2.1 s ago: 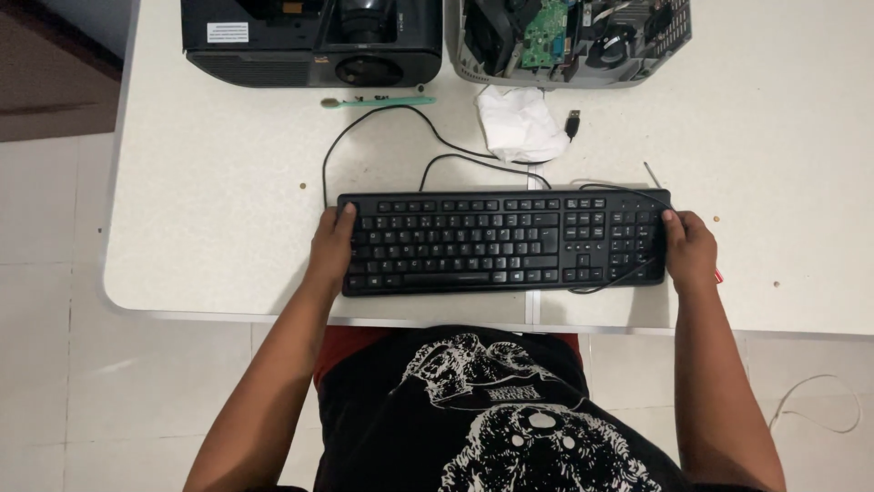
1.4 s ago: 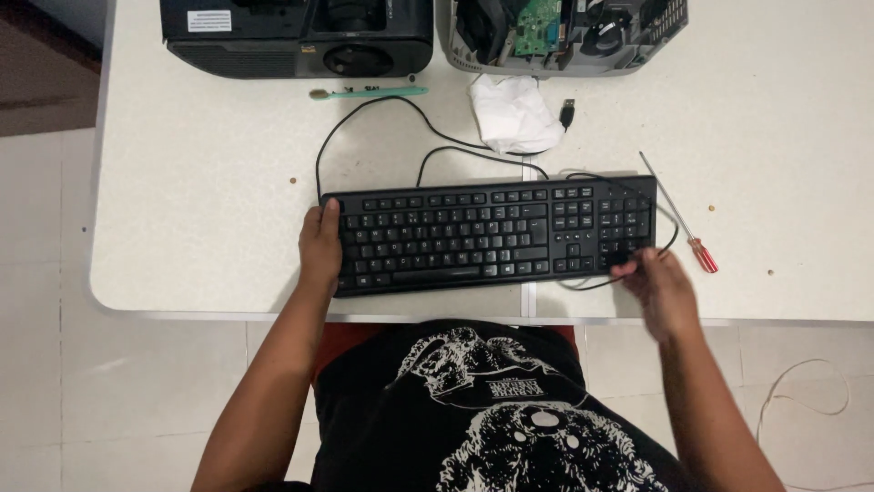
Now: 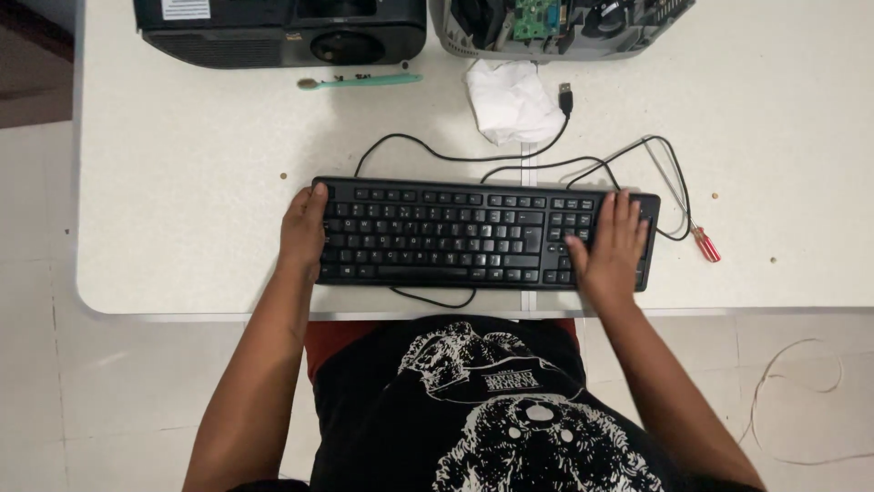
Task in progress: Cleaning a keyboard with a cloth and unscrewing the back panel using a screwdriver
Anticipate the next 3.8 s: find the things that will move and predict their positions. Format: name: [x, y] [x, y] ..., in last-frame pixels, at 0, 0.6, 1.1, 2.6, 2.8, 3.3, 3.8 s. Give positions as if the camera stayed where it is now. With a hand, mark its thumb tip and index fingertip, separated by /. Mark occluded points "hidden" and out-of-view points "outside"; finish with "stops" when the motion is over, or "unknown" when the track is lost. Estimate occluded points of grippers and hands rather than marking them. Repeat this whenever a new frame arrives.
white cloth: [511, 101] [511, 101] [512, 101] [439, 186] [466, 198] [486, 306] [489, 298]
right hand: [566, 236]/[609, 195] [472, 257]/[471, 218] [525, 137]/[531, 120] [400, 255]/[398, 203] [479, 226]/[461, 202] [495, 272]/[467, 233] [486, 254]/[457, 220]

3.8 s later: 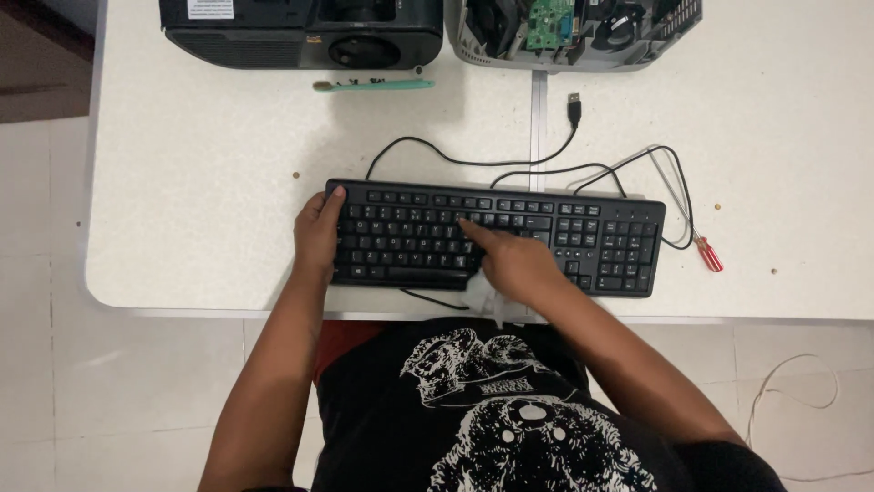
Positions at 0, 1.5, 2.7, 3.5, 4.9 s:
black wired keyboard: [494, 238] [489, 235] [481, 238] [484, 236] [509, 208]
white cloth: [494, 299] [606, 198] [602, 245] [623, 208] [685, 169]
left hand: [342, 189]/[344, 198] [310, 173]/[347, 183] [322, 170]/[335, 180] [323, 173]/[334, 183] [348, 159]/[360, 166]
right hand: [491, 256]/[463, 221] [553, 229]/[591, 184] [553, 287]/[588, 244] [557, 242]/[605, 199] [683, 179]/[693, 163]

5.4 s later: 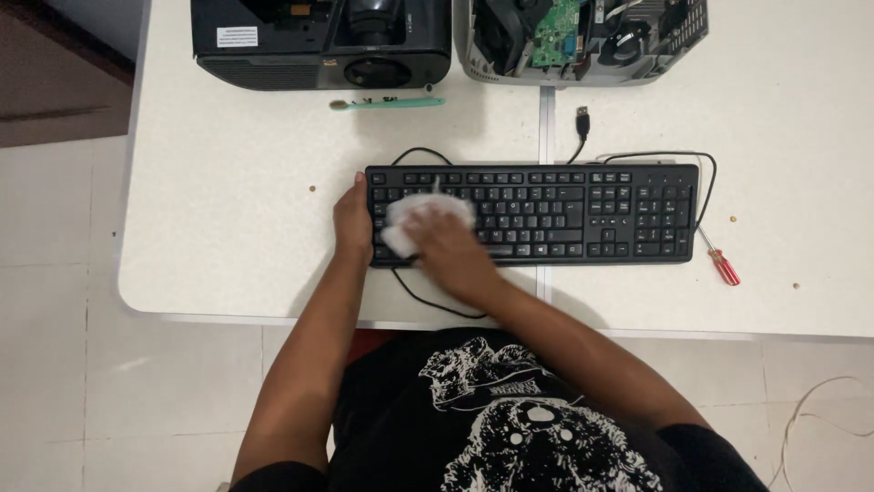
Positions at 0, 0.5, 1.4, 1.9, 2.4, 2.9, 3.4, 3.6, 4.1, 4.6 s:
black wired keyboard: [531, 216] [529, 215] [583, 208] [557, 215] [519, 213] [522, 204] stops
white cloth: [425, 219] [659, 239] [615, 181] [567, 155] [531, 136] [614, 189] [400, 213] [491, 225] [529, 171] [501, 275]
left hand: [366, 172]/[377, 179] [390, 167]/[383, 177] [395, 166]/[396, 180] [377, 221]/[376, 231] [367, 222]/[365, 235] [374, 214]/[362, 214] [361, 222]/[357, 201] [363, 222]/[361, 200] [364, 225]/[360, 201] [388, 234]/[391, 215]
right hand: [414, 259]/[403, 224] [668, 258]/[667, 238] [601, 221]/[593, 193] [563, 207]/[558, 195] [524, 137]/[522, 127] [579, 208]/[599, 171] [372, 260]/[369, 217] [478, 266]/[475, 233] [488, 198]/[512, 163] [498, 306]/[481, 286]

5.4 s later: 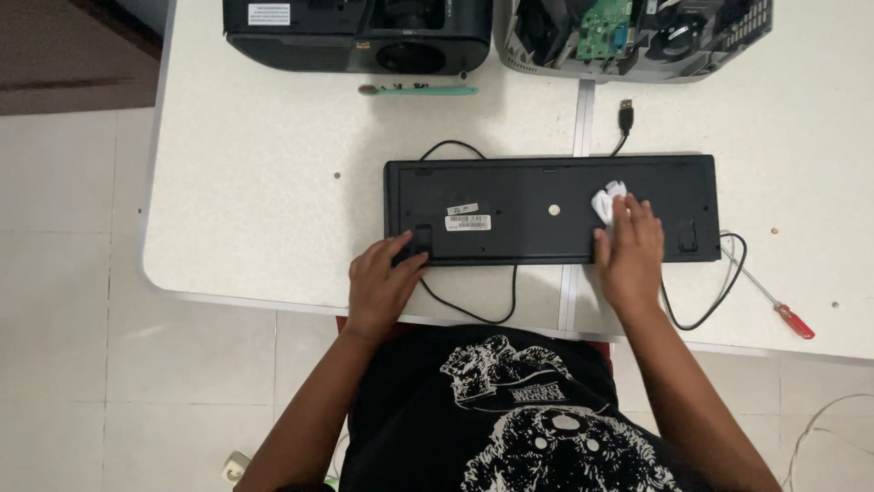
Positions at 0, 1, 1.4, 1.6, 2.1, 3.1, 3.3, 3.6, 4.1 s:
white cloth: [609, 202] [433, 220] [486, 221] [673, 206] [704, 207] [712, 223] [728, 248] [729, 220] [696, 231]
left hand: [423, 265]/[426, 253] [420, 262]/[418, 261] [424, 255]/[421, 248] [427, 238]/[428, 235] [455, 246]/[451, 211] stops
right hand: [599, 231]/[618, 199] [446, 231]/[428, 228] [505, 229]/[504, 207] [660, 238]/[659, 214] [713, 228]/[692, 227] [716, 239]/[709, 253] [736, 258]/[716, 255] [745, 237]/[736, 219] [711, 251]/[697, 231]

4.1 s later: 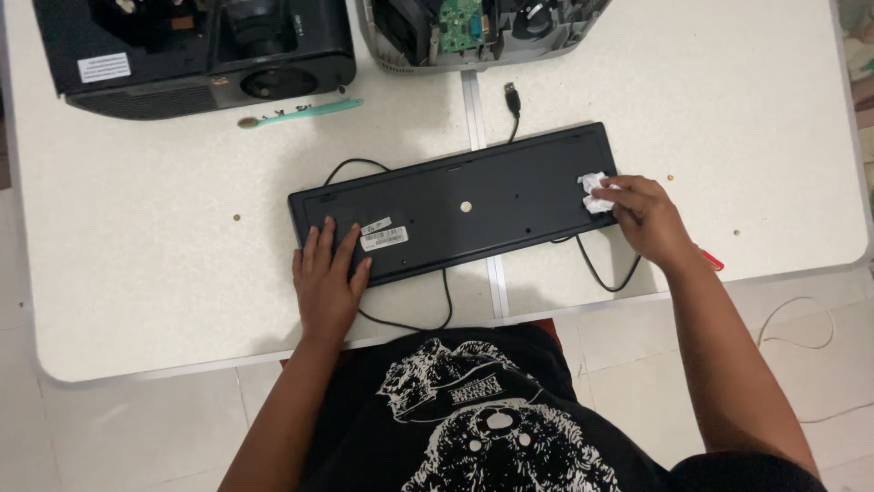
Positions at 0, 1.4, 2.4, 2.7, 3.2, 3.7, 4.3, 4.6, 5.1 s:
black wired keyboard: [459, 206] [461, 206] [452, 210] [452, 211] [455, 210] [457, 211] [459, 211] [464, 213] [483, 215]
white cloth: [597, 193] [627, 176] [349, 276] [571, 160] [720, 115] stops
red-handled screwdriver: [712, 260] [712, 260] [712, 260] [712, 260] [683, 235] [667, 222] [633, 199] [645, 210] [669, 204]
left hand: [367, 259]/[356, 228] [367, 261]/[354, 228] [299, 260]/[271, 232] [309, 259]/[279, 232] [306, 259]/[281, 232] [307, 245]/[284, 218] [289, 237]/[272, 213] [297, 231]/[276, 202] [319, 238]/[297, 206]
right hand: [612, 209]/[594, 193] [596, 198]/[636, 168] [365, 294]/[345, 288] [578, 186]/[574, 171] [660, 153]/[660, 133] [680, 237]/[681, 223] [626, 201]/[621, 205] [627, 216]/[624, 218] [643, 206]/[649, 199]

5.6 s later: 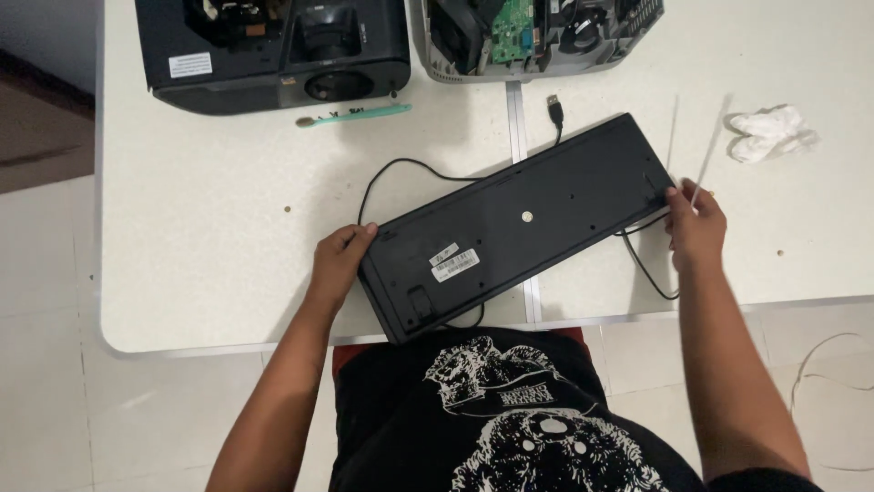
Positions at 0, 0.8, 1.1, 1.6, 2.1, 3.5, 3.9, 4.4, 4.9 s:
black wired keyboard: [519, 224] [620, 259] [617, 265] [565, 266] [482, 270] [505, 213] stops
red-handled screwdriver: [701, 178] [717, 196] [698, 202] [630, 190] [687, 308] [708, 170] [567, 260] [509, 316] [529, 229]
left hand: [376, 226]/[381, 241] [536, 375]/[525, 355] [553, 241]/[549, 239] [507, 193]/[506, 186] [408, 272]/[414, 248] [482, 275]/[491, 292] [400, 281]/[404, 273] [446, 287]/[462, 274] [466, 220]/[463, 204]
right hand: [672, 188]/[679, 182] [679, 219]/[668, 220] [662, 224]/[650, 225] [613, 214]/[595, 210] [665, 334]/[643, 328] [701, 203]/[713, 185] [565, 292]/[558, 225] [520, 344]/[516, 329] [539, 246]/[558, 227]

